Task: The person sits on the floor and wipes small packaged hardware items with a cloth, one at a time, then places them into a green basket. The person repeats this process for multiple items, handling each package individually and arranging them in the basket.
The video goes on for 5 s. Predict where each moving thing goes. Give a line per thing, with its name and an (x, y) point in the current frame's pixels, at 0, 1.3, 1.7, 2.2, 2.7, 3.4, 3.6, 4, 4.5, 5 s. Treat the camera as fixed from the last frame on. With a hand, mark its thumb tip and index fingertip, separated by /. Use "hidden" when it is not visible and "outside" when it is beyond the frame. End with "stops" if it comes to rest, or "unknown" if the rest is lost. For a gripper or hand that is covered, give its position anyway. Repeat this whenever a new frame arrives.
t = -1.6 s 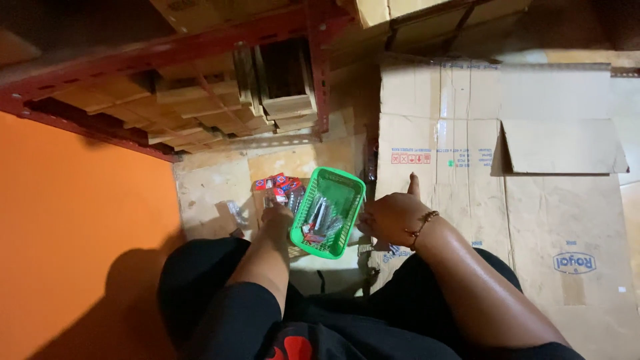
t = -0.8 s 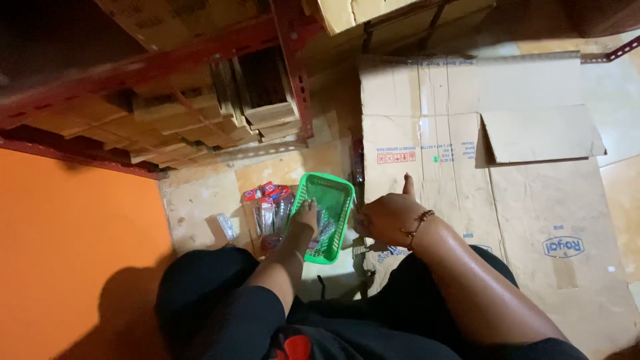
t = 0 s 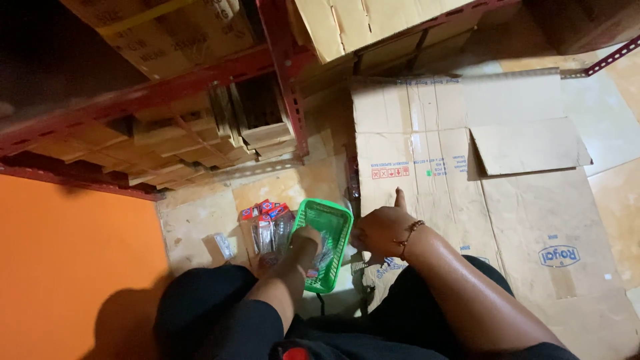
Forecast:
grey-purple cloth: hidden (345, 176) (327, 214) (321, 217) (333, 187) (317, 200) (317, 195) (314, 210) (322, 207) (328, 196)
clear hardware packet with red label: (322, 250) (312, 207) (328, 187) hidden hidden hidden hidden hidden hidden hidden
left hand: (314, 234)/(312, 233) (304, 202)/(307, 200) (311, 199)/(316, 197) (308, 194)/(319, 194) (293, 188)/(314, 175) (310, 204)/(316, 203) (314, 197)/(316, 196) (299, 191)/(307, 193) (311, 198)/(312, 191) (331, 197)/(324, 185)
right hand: (354, 243)/(370, 241) (361, 167)/(353, 181) (351, 193)/(371, 202) (319, 223)/(306, 192) (332, 201)/(356, 187) (316, 226)/(318, 168) (320, 230)/(318, 176) (310, 212)/(315, 187) (318, 211)/(327, 189) (331, 191)/(336, 195)

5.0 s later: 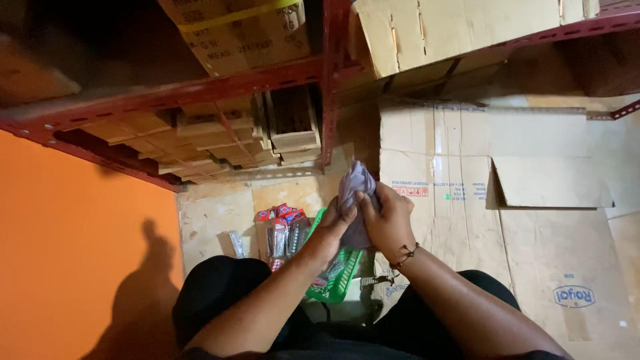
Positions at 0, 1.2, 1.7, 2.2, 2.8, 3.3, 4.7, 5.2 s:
grey-purple cloth: (355, 200) (337, 202) (326, 201) (309, 201) (278, 187) (238, 179) (260, 179) (272, 182)
clear hardware packet with red label: hidden hidden (340, 232) (333, 230) (319, 222) (329, 244) hidden hidden
left hand: (359, 201)/(349, 189) (333, 194)/(332, 193) (310, 184)/(312, 177) (292, 186)/(300, 188) (250, 176)/(258, 174) (210, 175)/(217, 167) (233, 175)/(243, 168) (245, 173)/(255, 169)
right hand: (359, 195)/(363, 200) (350, 214)/(347, 206) (339, 222)/(346, 194) (334, 228)/(336, 215) (331, 229)/(325, 225) (330, 243)/(334, 241) (331, 234)/(333, 231) (332, 239)/(336, 246)

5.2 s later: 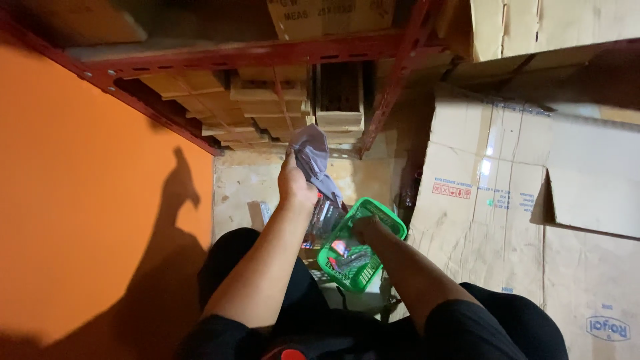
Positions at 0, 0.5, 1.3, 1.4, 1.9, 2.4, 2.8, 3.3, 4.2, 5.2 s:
grey-purple cloth: (314, 161) (323, 172) (333, 152) (339, 156) (339, 112) (308, 152) (309, 140) (314, 151) (345, 104) (296, 151)
clear hardware packet with red label: (349, 240) (327, 155) (305, 148) (307, 150) (327, 152) (307, 152) (303, 140) (303, 155) (318, 164) (298, 154)
left hand: (289, 148)/(299, 145) (321, 145)/(297, 145) (294, 138)/(313, 139) (296, 138)/(314, 139) (300, 135)/(320, 135) (289, 150)/(306, 147) (298, 153)/(309, 155) (300, 150)/(316, 151) (304, 143)/(317, 133) (273, 138)/(294, 128)
right hand: (356, 228)/(359, 235) (356, 175)/(369, 169) (334, 158)/(339, 125) (342, 153)/(346, 131) (348, 127)/(364, 102) (322, 182)/(309, 171) (323, 168)/(302, 143) (327, 176)/(304, 156) (344, 129)/(357, 106) (308, 164)/(311, 146)

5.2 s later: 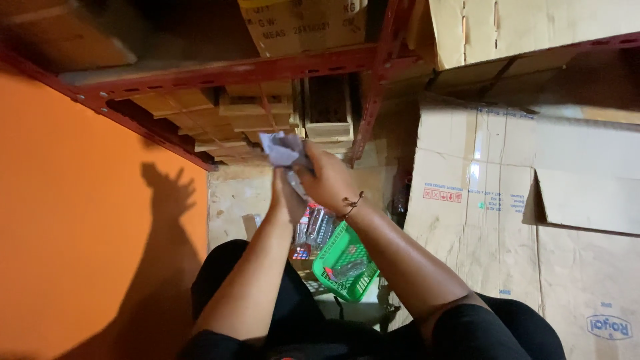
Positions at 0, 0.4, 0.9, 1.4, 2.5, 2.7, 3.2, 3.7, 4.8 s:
grey-purple cloth: (287, 160) (309, 183) (323, 184) (328, 179) (330, 179) (331, 179) (336, 176) (347, 178) (307, 149)
clear hardware packet with red label: (285, 160) (281, 158) (309, 207) (310, 221) hidden hidden hidden hidden hidden
clear hardware packet with red label: (346, 271) (346, 271) (346, 271) (346, 271) (354, 267) (357, 258) (356, 252) (372, 226) (322, 184)
left hand: (265, 149)/(286, 139) (278, 148)/(292, 151) (330, 202)/(322, 197) (327, 227)/(327, 219) (346, 281)/(343, 279) (353, 275)/(348, 274) (349, 258)/(348, 259) (363, 251)/(364, 250) (276, 160)/(306, 151)
right hand: (299, 171)/(301, 154) (322, 189)/(322, 185) (339, 196)/(342, 189) (343, 193)/(345, 188) (348, 190)/(347, 186) (350, 190)/(350, 186) (354, 185)/(353, 182) (354, 186)/(354, 176) (336, 173)/(319, 161)

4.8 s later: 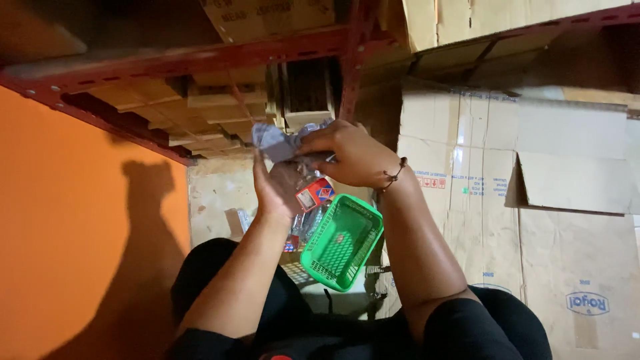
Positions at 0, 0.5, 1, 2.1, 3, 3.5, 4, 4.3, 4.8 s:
grey-purple cloth: (288, 143) (289, 139) (283, 137) (266, 140) (298, 134) (309, 133) (328, 129) (356, 93) (273, 127)
clear hardware packet with red label: (303, 180) (280, 169) hidden hidden (288, 165) (272, 171) (275, 175) (256, 166) (268, 183)
left hand: (259, 154)/(289, 143) (282, 143)/(288, 142) (285, 145)/(280, 138) (285, 143)/(272, 130) (320, 165)/(292, 136) (316, 173)/(293, 124) (317, 181)/(295, 136) (288, 167)/(301, 145) (269, 168)/(281, 155)
right hand: (320, 166)/(301, 155) (334, 146)/(321, 122) (284, 138)/(295, 125) (287, 136)/(282, 127) (307, 124)/(309, 124) (332, 110)/(322, 124) (364, 109)/(351, 116) (398, 65)/(383, 86) (274, 157)/(257, 115)

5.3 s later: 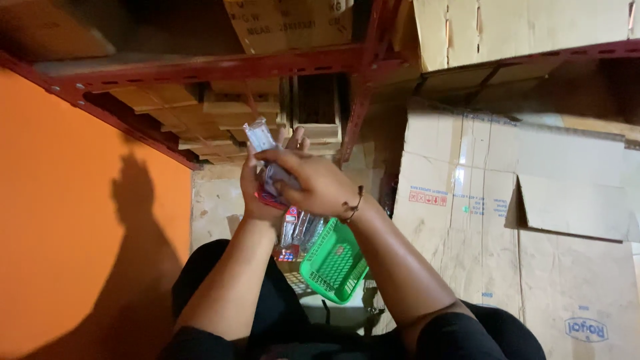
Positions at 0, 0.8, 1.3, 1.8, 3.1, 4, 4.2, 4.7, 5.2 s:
green plastic basket: (337, 259) (337, 259) (337, 259) (337, 259) (358, 245) (359, 243) stops
grey-purple cloth: (279, 180) (346, 188) (391, 194) (411, 236) (467, 241) stops
clear hardware packet with red label: (265, 160) (308, 221) (314, 226) hidden (339, 233) (342, 235) (345, 234) stops
left hand: (252, 137)/(284, 130) (305, 211)/(302, 209) (310, 232)/(303, 226) (310, 234)/(305, 224) (333, 229)/(326, 219) (322, 226)/(322, 223) (316, 227)/(314, 224) (318, 236)/(316, 235) (318, 229)/(315, 233)
right hand: (282, 190)/(260, 152) (334, 176)/(330, 163) (389, 171)/(387, 173) (397, 233)/(401, 237) (380, 205)/(381, 206) (343, 223)/(349, 224) (351, 228)/(353, 221) (344, 227)/(346, 216) (353, 221)/(352, 213)

